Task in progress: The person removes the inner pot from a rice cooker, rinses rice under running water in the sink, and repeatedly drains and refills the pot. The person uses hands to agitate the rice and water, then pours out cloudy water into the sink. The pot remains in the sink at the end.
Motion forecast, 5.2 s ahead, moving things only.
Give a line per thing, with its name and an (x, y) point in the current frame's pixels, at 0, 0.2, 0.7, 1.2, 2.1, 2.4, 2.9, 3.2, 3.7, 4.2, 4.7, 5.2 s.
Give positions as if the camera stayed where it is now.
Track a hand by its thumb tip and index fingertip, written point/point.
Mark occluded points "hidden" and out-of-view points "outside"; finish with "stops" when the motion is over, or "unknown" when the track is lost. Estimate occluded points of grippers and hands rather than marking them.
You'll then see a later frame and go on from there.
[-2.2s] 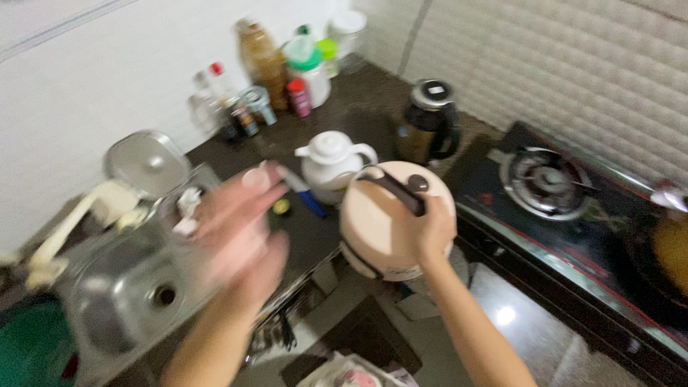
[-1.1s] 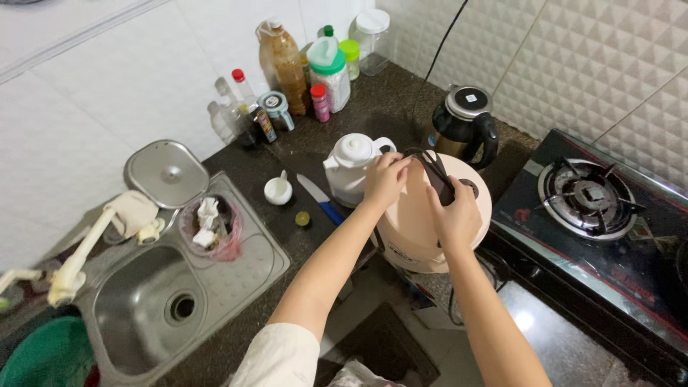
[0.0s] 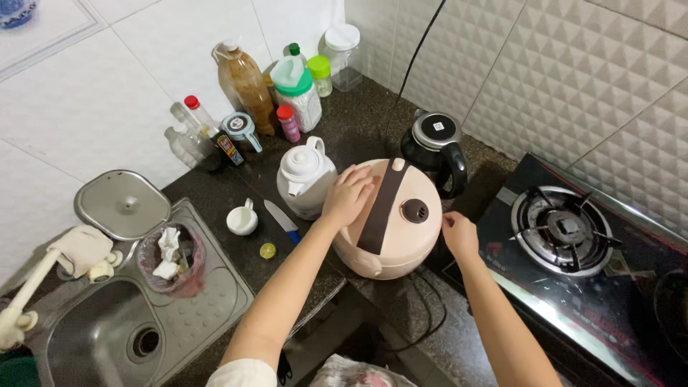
pink rice cooker: (387, 217) (382, 219) (372, 217) (379, 203) (372, 210) (374, 207) (376, 217) (368, 216) (382, 202) (375, 203) (393, 194) (431, 175)
black inner pot: hidden hidden hidden hidden (383, 199) (385, 195) (393, 199) (407, 186) (519, 202) (548, 249) (531, 253) (527, 248)
black power cord: (432, 312) (424, 315) (395, 274) stops
leftover white rice: hidden hidden hidden hidden (385, 212) (385, 212) (391, 212) (392, 198) (504, 196) (542, 247) (527, 249) (512, 238)
left hand: (370, 186)/(371, 177) (368, 182)/(376, 173) (408, 165)/(394, 169) (403, 148)/(392, 157) (256, 174)/(275, 185) (262, 174)/(278, 189) (266, 170)/(289, 176) (263, 172)/(289, 180) (364, 147)/(366, 151) (429, 171)/(422, 155) (455, 165)/(439, 149) (467, 125)/(468, 122)
right hand: (442, 217)/(445, 216) (446, 212)/(450, 206) (411, 207)/(431, 192) (434, 210)/(448, 195) (415, 219)/(436, 203) (416, 201)/(430, 187) (429, 202)/(434, 194) (448, 201)/(453, 189) (559, 248)/(581, 244) (584, 293)/(603, 291) (569, 286)/(584, 285) (568, 286)/(587, 280)

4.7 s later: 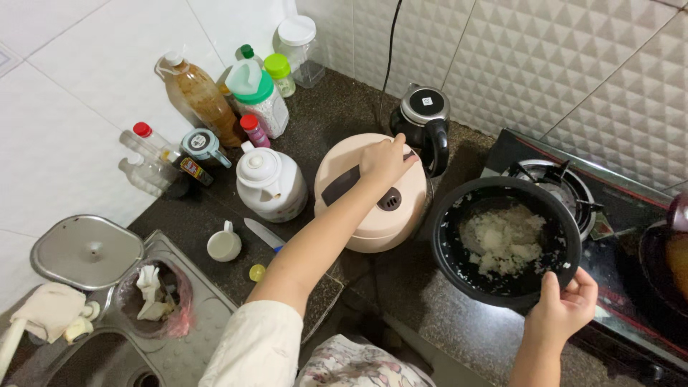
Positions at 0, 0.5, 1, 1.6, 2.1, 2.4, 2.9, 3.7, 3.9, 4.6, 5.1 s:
pink rice cooker: (372, 191) (412, 165) stops
black inner pot: (506, 243) (499, 241) (401, 220) (222, 303) (175, 340) (167, 350) (150, 345) (142, 343) (137, 347) (110, 380) (130, 348)
leftover white rice: (502, 239) (483, 231) (392, 215) (206, 312) (153, 351) (160, 342) (156, 366) (195, 327) (166, 356) (168, 274) hidden
left hand: (418, 159)/(400, 144) (419, 118)/(420, 114) (329, 269)/(331, 220) (199, 364)/(167, 338) outside/(113, 360) outside/(107, 359) outside/(90, 354) (128, 385)/(89, 356) (117, 384)/(87, 360) outside outside/(92, 375)
right hand: (551, 271)/(566, 268) (547, 274)/(566, 264) (460, 228)/(472, 215) (254, 298)/(259, 274) (154, 356)/(141, 323) (160, 361)/(154, 336) (143, 343)/(148, 307) (196, 353)/(185, 337) (150, 357)/(158, 347) (166, 269)/(174, 261) (141, 298)/(141, 302)

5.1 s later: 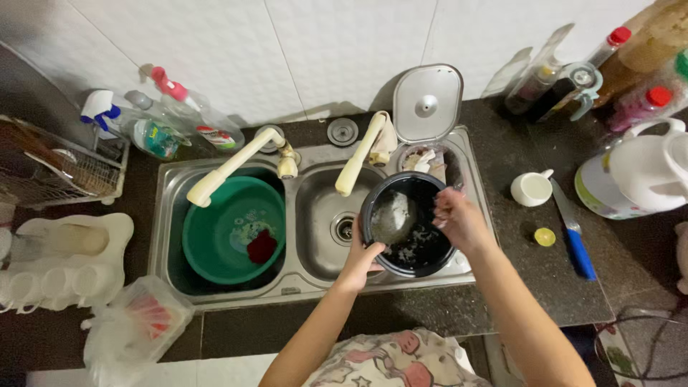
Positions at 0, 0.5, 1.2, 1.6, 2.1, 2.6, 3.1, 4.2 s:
black inner pot: (410, 225) (442, 247) (442, 230) (445, 229) (442, 227) (418, 230) (356, 236) (353, 226)
left hand: (381, 245)/(357, 216) (400, 263)/(386, 217) (401, 251)/(385, 196) (404, 254)/(386, 199) (396, 253)/(378, 198) (384, 253)/(364, 208) (331, 257)/(308, 227) (333, 235)/(338, 236)
right hand: (446, 192)/(440, 195) (408, 216)/(411, 210) (424, 226)/(441, 210) (406, 241)/(416, 233) (403, 229)/(409, 206) (397, 227)/(400, 213) (432, 171)/(436, 163) (496, 192)/(488, 207)

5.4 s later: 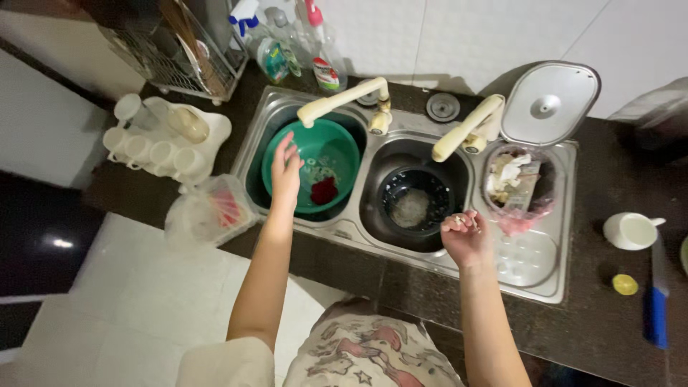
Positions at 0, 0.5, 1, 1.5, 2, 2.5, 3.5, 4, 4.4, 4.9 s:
black inner pot: (416, 201) (416, 201) (416, 201) (416, 201) (416, 201) (416, 201) (416, 201) (416, 201) (408, 199) (403, 208)
cream swivel faucet spout: (342, 99) (379, 112) (387, 107) stops
left hand: (296, 156)/(292, 136) (362, 161)/(371, 144) (380, 121)/(366, 105) (370, 114)/(378, 118) (388, 149)/(402, 151) (416, 165)/(417, 159) (392, 142)/(405, 150) (405, 161)/(408, 163) (391, 165)/(399, 175) (348, 153)/(363, 165)
right hand: (473, 211)/(474, 220) (437, 195)/(428, 203) (418, 169)/(413, 167) (412, 157)/(407, 154) (405, 152)/(405, 152) (417, 169)/(413, 162) (405, 149)/(401, 151) (399, 183)/(398, 185) (405, 221)/(438, 222) (416, 222)/(417, 229)

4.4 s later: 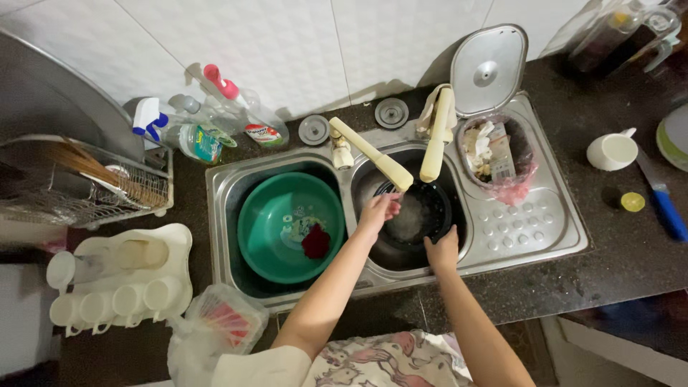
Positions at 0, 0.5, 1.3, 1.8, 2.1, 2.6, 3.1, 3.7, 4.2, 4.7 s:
black inner pot: (413, 213) (411, 222) (378, 224) (368, 226) (368, 224) (373, 224) (376, 230) (387, 232) stops
left hand: (387, 195)/(398, 199) (342, 206)/(361, 209) (409, 180)/(412, 179) (398, 241)/(409, 240) (388, 249)/(401, 233) (353, 247)/(352, 230) (402, 230)/(401, 230) (387, 226)/(388, 225) (370, 218)/(371, 200) (388, 201)/(384, 189)
right hand: (426, 237)/(456, 222) (434, 231)/(438, 237) (414, 239)/(421, 219) (405, 232)/(405, 227) (404, 229)/(407, 229) (408, 232)/(412, 226) (411, 235)/(412, 229) (421, 241)/(422, 233) stops

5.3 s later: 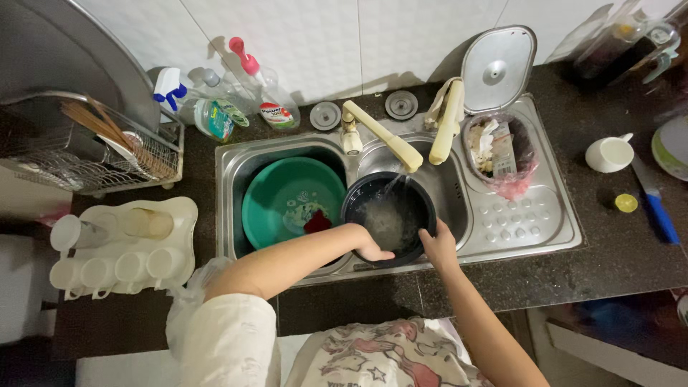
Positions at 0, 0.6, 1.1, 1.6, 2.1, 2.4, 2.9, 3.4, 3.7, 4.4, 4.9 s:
black inner pot: (389, 218) (390, 221) (384, 221) (388, 222) (388, 222) (392, 222) (394, 222) (396, 224) (396, 222) (461, 193) (479, 179)
left hand: (392, 258)/(378, 252) (382, 233)/(397, 219) (392, 257)/(384, 257) (389, 246)/(407, 231) (389, 244)/(399, 224) (380, 236)/(383, 214) (394, 249)/(398, 251) (393, 252)/(395, 255) (392, 250)/(397, 250) (412, 191)/(412, 188) (407, 195)/(406, 191)
right hand: (423, 230)/(430, 216) (424, 232)/(430, 218) (420, 227)/(425, 217) (423, 227)/(428, 216) (422, 229)/(428, 216) (423, 232)/(431, 216) (428, 238)/(432, 225) (427, 240)/(433, 223) (420, 247)/(418, 236) (485, 220)/(511, 188) (504, 215)/(524, 186)

